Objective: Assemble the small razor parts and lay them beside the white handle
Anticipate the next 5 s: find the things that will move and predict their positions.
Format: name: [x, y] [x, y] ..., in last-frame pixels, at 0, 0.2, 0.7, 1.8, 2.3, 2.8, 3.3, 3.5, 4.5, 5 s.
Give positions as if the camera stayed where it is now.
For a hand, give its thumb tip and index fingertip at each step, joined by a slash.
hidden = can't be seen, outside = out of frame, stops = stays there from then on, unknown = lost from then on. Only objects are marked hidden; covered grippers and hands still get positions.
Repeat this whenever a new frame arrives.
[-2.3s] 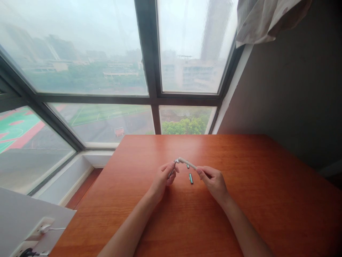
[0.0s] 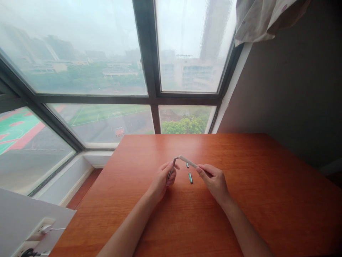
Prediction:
right hand: [198, 169]/[195, 170] [197, 171]/[194, 171] [198, 170]/[196, 170] [198, 169]/[196, 170] [199, 167]/[196, 170] [199, 169]/[194, 171] [199, 168]/[195, 169] [199, 169]/[195, 169] [199, 168]/[195, 169] [198, 170]/[195, 176]

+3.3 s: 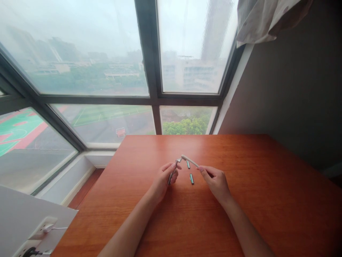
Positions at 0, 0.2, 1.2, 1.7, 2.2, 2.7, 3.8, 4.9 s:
right hand: [200, 169]/[196, 169] [200, 169]/[196, 170] [200, 169]/[196, 170] [199, 171]/[196, 177] [200, 170]/[196, 171] stops

